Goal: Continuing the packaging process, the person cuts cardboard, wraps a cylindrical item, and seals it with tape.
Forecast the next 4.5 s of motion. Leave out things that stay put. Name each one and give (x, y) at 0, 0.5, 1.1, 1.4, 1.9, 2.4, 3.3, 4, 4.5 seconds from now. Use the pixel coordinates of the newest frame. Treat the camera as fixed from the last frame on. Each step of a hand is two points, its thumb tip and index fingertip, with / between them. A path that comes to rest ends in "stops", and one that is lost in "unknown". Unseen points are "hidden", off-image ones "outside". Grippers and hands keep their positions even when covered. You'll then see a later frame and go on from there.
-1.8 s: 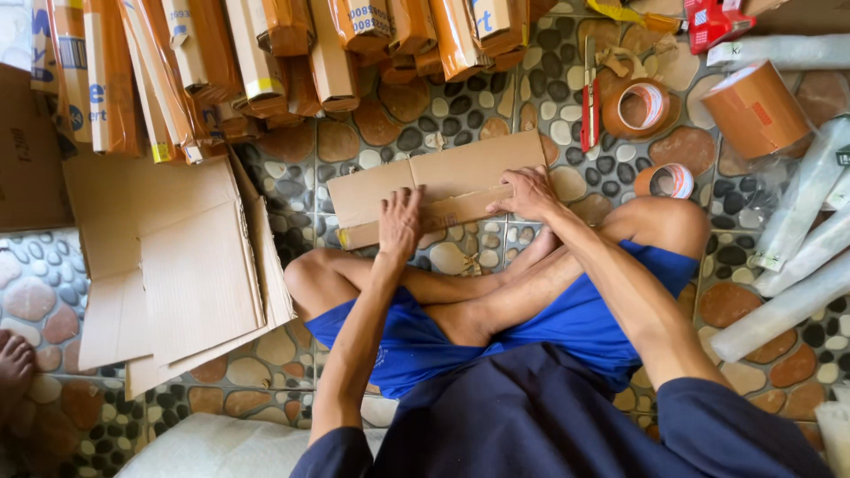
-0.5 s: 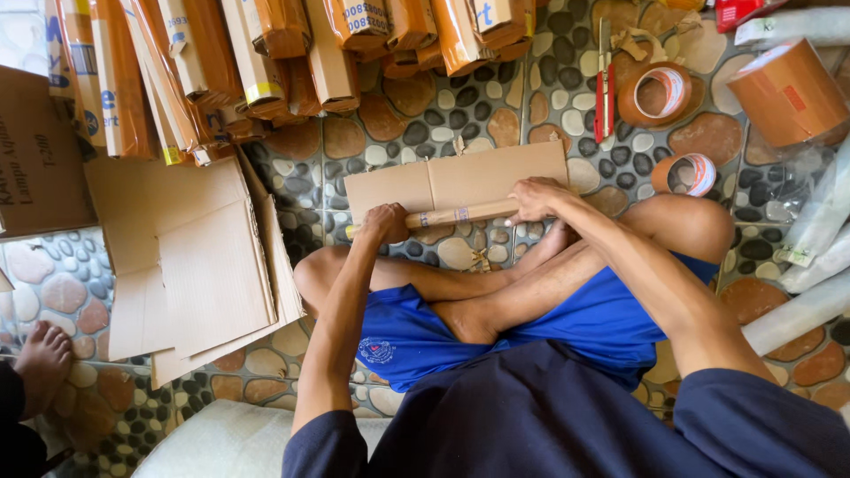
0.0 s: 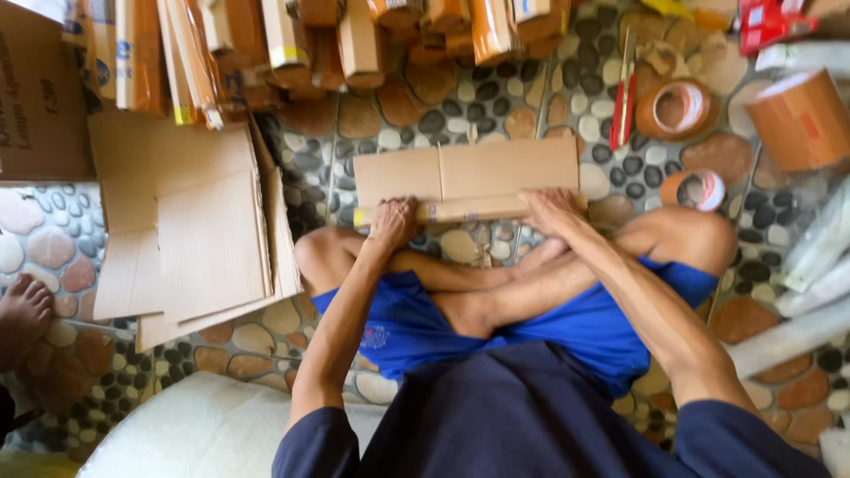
brown cardboard wrapping sheet: (467, 182) (463, 176) (453, 175) (438, 203) (446, 257) (441, 273) (437, 287) (441, 265) (437, 264)
left hand: (423, 233)/(419, 208) (436, 218)/(429, 195) (447, 228)/(446, 181) (433, 227)/(423, 205) (437, 218)/(419, 228) (427, 263)/(398, 263) (444, 312)/(411, 276) (433, 297)/(421, 251) (427, 299)/(414, 239)
right hand: (516, 228)/(521, 214) (516, 218)/(522, 208) (506, 223)/(509, 200) (499, 220)/(516, 191) (493, 245)/(522, 232) (490, 249)/(509, 246) (451, 286)/(480, 256) (471, 303)/(478, 237) (464, 291)/(470, 236)

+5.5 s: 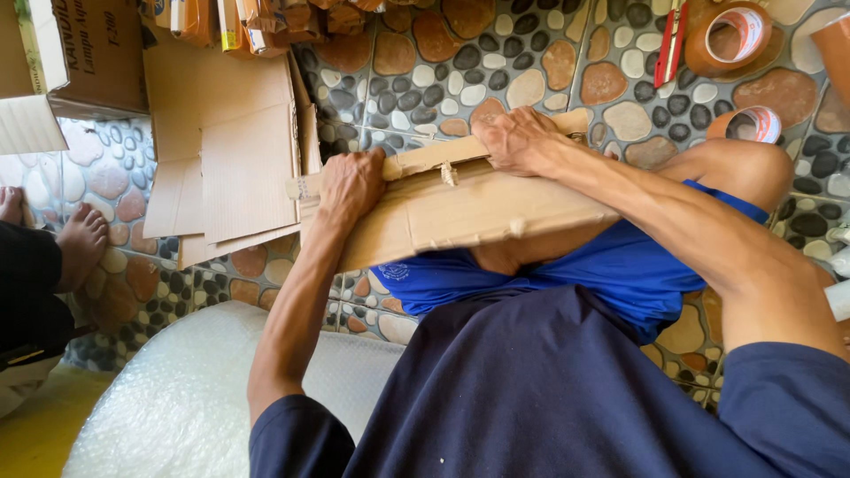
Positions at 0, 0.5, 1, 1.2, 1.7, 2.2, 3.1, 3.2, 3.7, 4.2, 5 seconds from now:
brown cardboard wrapping sheet: (452, 197) (469, 208) (494, 119) (479, 119) (478, 118) (483, 112) (488, 113) (489, 108) (485, 96) (484, 97) (485, 103)
white bubble-wrapped tube: (838, 300) (838, 300) (838, 300) (838, 300) outside (477, 114) (495, 113) (495, 103) hidden hidden hidden
left hand: (379, 183)/(374, 176) (422, 177)/(420, 164) (489, 195)/(490, 138) (474, 175)/(490, 155) (481, 164)/(488, 154) (489, 163)/(493, 152) (504, 140)/(490, 123) (506, 128)/(491, 112) (510, 125)/(493, 93) (509, 124)/(488, 95) (491, 136)/(476, 99)
right hand: (491, 167)/(493, 152) (527, 168)/(526, 161) (611, 67)/(627, 51) outside outside (542, 140)/(542, 110) (499, 137)/(514, 135) (501, 120)/(514, 121) (501, 93)/(516, 80) (495, 79)/(510, 86) (498, 65)/(512, 83)

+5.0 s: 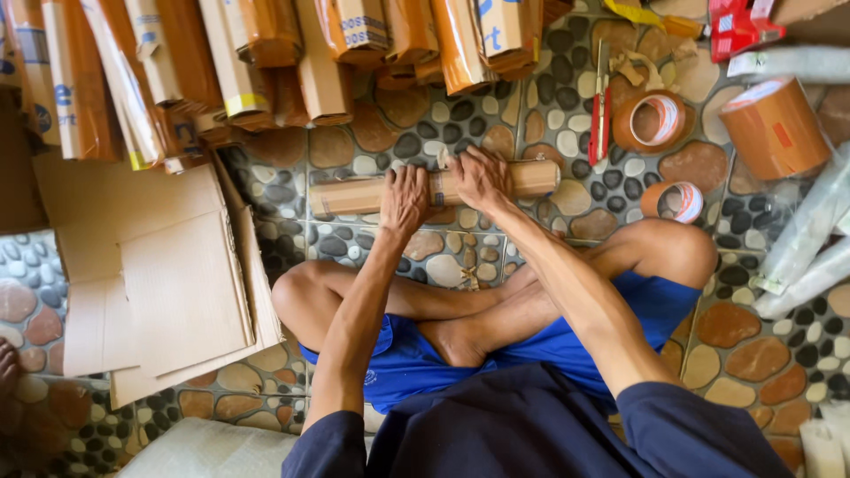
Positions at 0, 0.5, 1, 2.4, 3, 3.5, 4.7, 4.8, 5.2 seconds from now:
brown cardboard wrapping sheet: (436, 189) (429, 212) stops
brown packing tape roll: (651, 121) (651, 121) (646, 117) (461, 242) (459, 244) (459, 245) (462, 243) stops
left hand: (445, 213)/(426, 182) (449, 238)/(427, 205) (450, 231)/(424, 196) (443, 224)/(423, 193) (428, 221)/(422, 203) (421, 221)/(419, 203) (440, 218)/(422, 193) (438, 216)/(422, 194) (434, 215)/(424, 195)
right hand: (445, 160)/(461, 171) (496, 148)/(504, 127) (643, 134)/(652, 119) (463, 250)/(453, 211) (463, 252)/(456, 222) (463, 253)/(459, 220) (476, 247)/(467, 217) (475, 246)/(459, 219) (474, 259)/(459, 233)

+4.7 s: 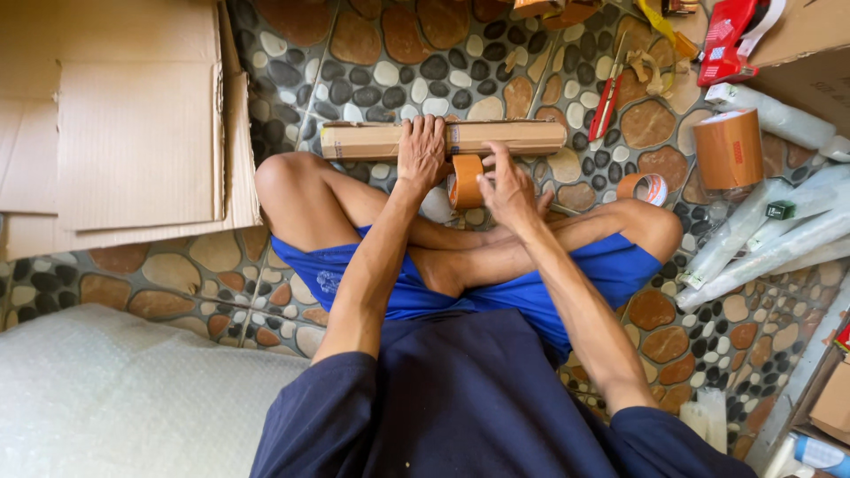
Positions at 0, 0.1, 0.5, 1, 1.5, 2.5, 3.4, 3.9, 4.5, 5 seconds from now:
left hand: (448, 155)/(441, 122) (447, 152)/(440, 123) (445, 149)/(441, 125) (454, 179)/(443, 123) (455, 171)/(444, 125) (457, 182)/(447, 121) (459, 171)/(449, 121) (468, 180)/(452, 123) (469, 186)/(449, 126) (455, 173)/(453, 133)
right hand: (483, 185)/(485, 151) (483, 184)/(476, 152) (476, 198)/(470, 167) (513, 150)/(521, 135) (471, 143)/(490, 118) (489, 183)/(487, 166) (473, 191)/(469, 177) (494, 192)/(492, 192) (482, 183)/(488, 168) (448, 133)/(454, 101)

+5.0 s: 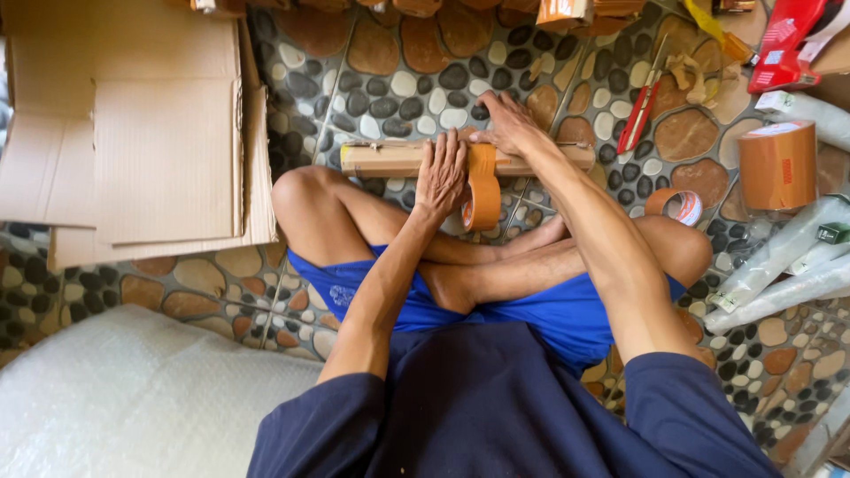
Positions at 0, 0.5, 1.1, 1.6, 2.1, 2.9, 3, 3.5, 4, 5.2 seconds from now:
brown cardboard wrapping sheet: (466, 159) (470, 159) (464, 146) (522, 170) (501, 201) (432, 161) (431, 149) (451, 143) (516, 149) (390, 143)
brown packing tape roll: (481, 202) (483, 204) (478, 185) (565, 222) (522, 233) (501, 225) (546, 204) (580, 167) (686, 222) (511, 202)
left hand: (469, 183)/(467, 142) (464, 185)/(465, 143) (455, 191)/(469, 121) (514, 229)/(497, 198) (473, 208)/(470, 194) (460, 173)/(454, 146) (458, 161)/(453, 135) (513, 180)/(505, 133) (601, 228)/(617, 116) (365, 131)/(337, 113)
right hand: (462, 143)/(470, 108) (472, 160)/(486, 137) (464, 163)/(467, 172) (556, 228)/(560, 226) (498, 229)/(513, 235) (490, 237)/(489, 226) (526, 218)/(533, 209) (541, 169)/(568, 169) (652, 228)/(679, 237) (466, 196)/(500, 199)

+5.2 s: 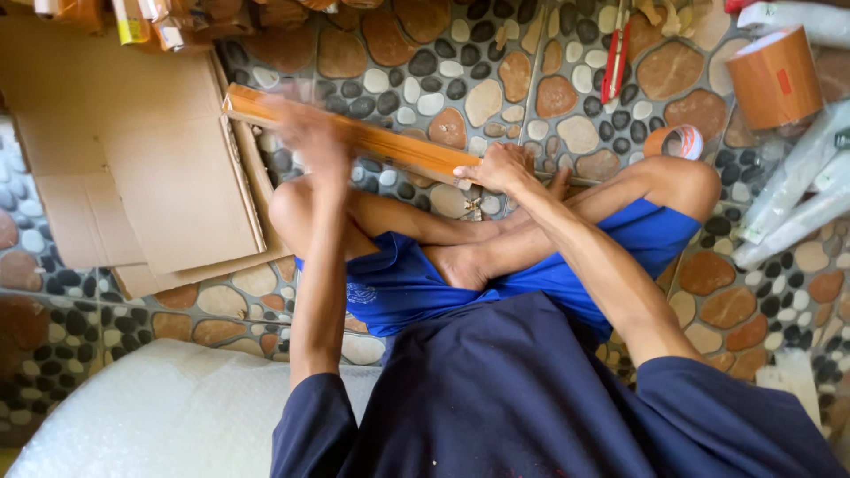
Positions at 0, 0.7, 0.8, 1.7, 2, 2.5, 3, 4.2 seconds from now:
brown cardboard wrapping sheet: (372, 139) (483, 93) (456, 102) (386, 111) (370, 136) (388, 143) (421, 160) (324, 223)
brown packing tape roll: (502, 173) (556, 119) (518, 117) (429, 121) (540, 160) (525, 156) (556, 169) hidden
red utility knife: (616, 56) (616, 56) (616, 56) (616, 56) (616, 56) (616, 56) (616, 56) (537, 144)
left hand: (345, 133)/(315, 120) (511, 82)/outside (471, 79)/outside (311, 48)/(255, 20) (192, 83)/(190, 92) (489, 173)/(495, 121) (517, 201)/(525, 147) (460, 188)/(478, 158)
right hand: (456, 176)/(491, 172) (550, 83)/(568, 123) (516, 79)/(530, 118) (420, 128)/(438, 128) (496, 176)/(525, 178) (488, 161)/(513, 155) (514, 168)/(533, 154) (542, 177)/(533, 144)

